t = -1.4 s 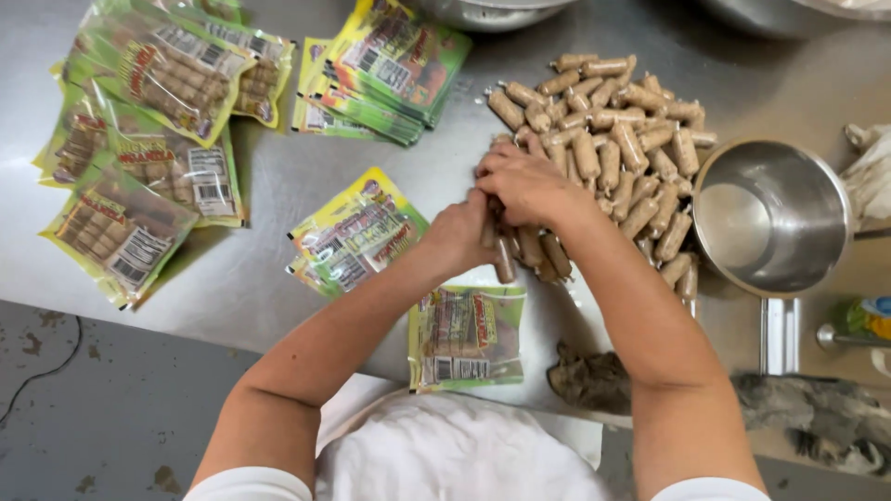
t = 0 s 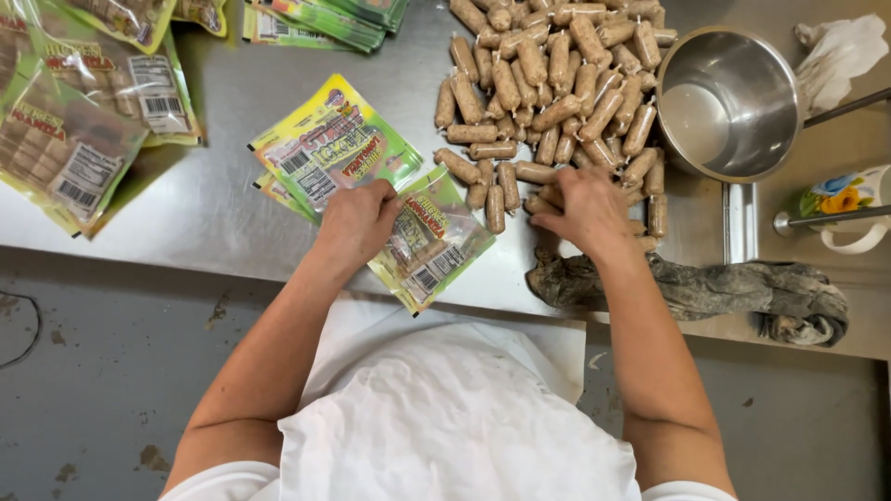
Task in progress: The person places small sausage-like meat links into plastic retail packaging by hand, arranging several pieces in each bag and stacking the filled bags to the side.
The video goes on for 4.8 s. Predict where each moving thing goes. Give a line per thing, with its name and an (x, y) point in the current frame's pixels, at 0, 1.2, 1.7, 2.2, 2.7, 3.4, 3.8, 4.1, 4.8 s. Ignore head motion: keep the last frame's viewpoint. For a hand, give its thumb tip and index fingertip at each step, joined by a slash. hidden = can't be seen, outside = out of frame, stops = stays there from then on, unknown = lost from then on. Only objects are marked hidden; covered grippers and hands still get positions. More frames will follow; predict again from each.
green and yellow plastic bag: (426, 239) (429, 239) (427, 241) (417, 245) (409, 251) (27, 89) outside stops
green and yellow plastic bag: (334, 146) (334, 146) (334, 146) (334, 146) (334, 146) (334, 146) (340, 145) (342, 144) (401, 232)
small sausage links: (546, 203) (453, 211) hidden hidden hidden hidden hidden hidden hidden
small sausage link: (457, 166) (457, 166) (445, 156) (443, 197) hidden hidden hidden hidden hidden
pair of sausage links: hidden hidden hidden hidden (496, 200) (496, 200) (496, 200) (500, 201) (473, 191)
left hand: (398, 205)/(393, 204) (392, 210)/(386, 212) (391, 214)/(385, 217) (384, 213)/(377, 216) (383, 212)/(375, 219) outside (360, 209)/(353, 191) (365, 200)/(359, 188) (430, 253)/(424, 252)
right hand: (536, 226)/(560, 192) (466, 192)/(457, 171) (439, 160)/(439, 141) (443, 190)/(446, 175) (407, 233)/(393, 169) (528, 176)/(522, 169) (514, 186)/(511, 178) (507, 225)/(516, 187) (477, 216)/(480, 191)

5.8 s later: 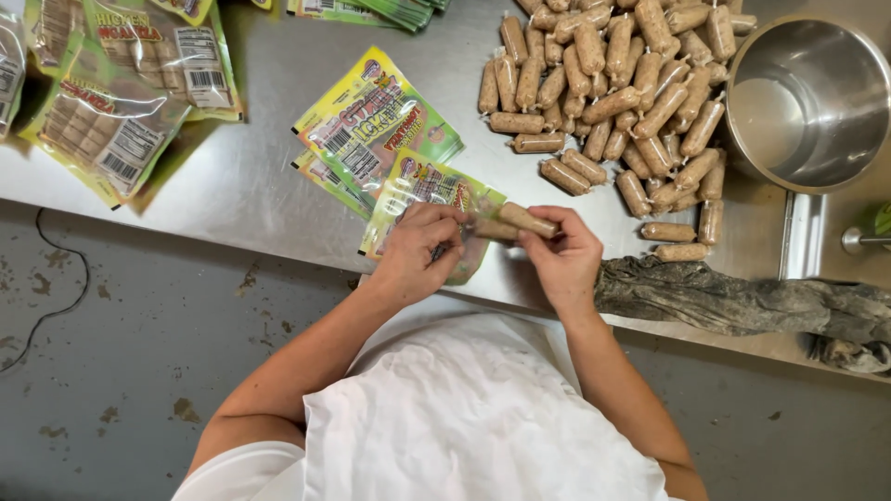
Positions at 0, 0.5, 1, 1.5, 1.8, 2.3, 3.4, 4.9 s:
green and yellow plastic bag: (432, 216) (434, 211) (456, 237) (448, 245) (448, 246) (448, 246) (446, 251) (436, 249)
pair of sausage links: (512, 224) (480, 233) hidden hidden hidden hidden hidden hidden
pair of sausage links: (574, 171) (574, 171) (574, 171) (574, 171) (562, 169) (557, 213) (466, 233) hidden
left hand: (462, 247)/(457, 250) (475, 249)/(464, 251) (476, 213)/(481, 177) (447, 186)/(437, 188) (416, 200)/(411, 198) (427, 195)/(425, 194) (428, 198)/(422, 199) (423, 201)/(418, 201)
right hand: (521, 233)/(534, 208) (477, 248)/(470, 209) (480, 272)/(467, 239) (449, 286)/(467, 274) (563, 191)/(573, 168) (553, 242)/(559, 207) (479, 238)/(473, 215) (499, 189)/(483, 174)

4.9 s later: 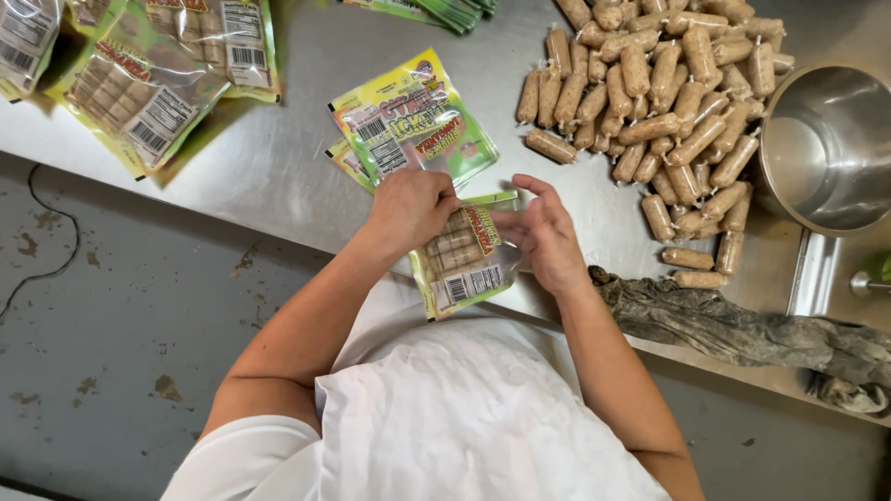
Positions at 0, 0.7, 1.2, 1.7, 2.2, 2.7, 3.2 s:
green and yellow plastic bag: (464, 252) (399, 190) (80, 17) stops
green and yellow plastic bag: (414, 125) (414, 125) (414, 125) (411, 122) (408, 131) (499, 209) (507, 220)
small sausage link: (550, 146) (550, 146) (550, 146) (525, 104) (505, 107) stops
pair of sausage links: (539, 97) (539, 97) (539, 97) (542, 104) (545, 110) (568, 248) hidden
left hand: (453, 202)/(448, 202) (374, 178)/(370, 180) (146, 35)/outside (428, 190)/(425, 176) (425, 169)/(421, 165) (519, 246)/(519, 242) (560, 276)/(557, 278)
right hand: (537, 200)/(518, 182) (586, 190)/(592, 148) (586, 196)/(586, 189) (519, 113)/(534, 87) (534, 132)/(522, 99) (573, 251)/(584, 232) (523, 264)/(523, 229)

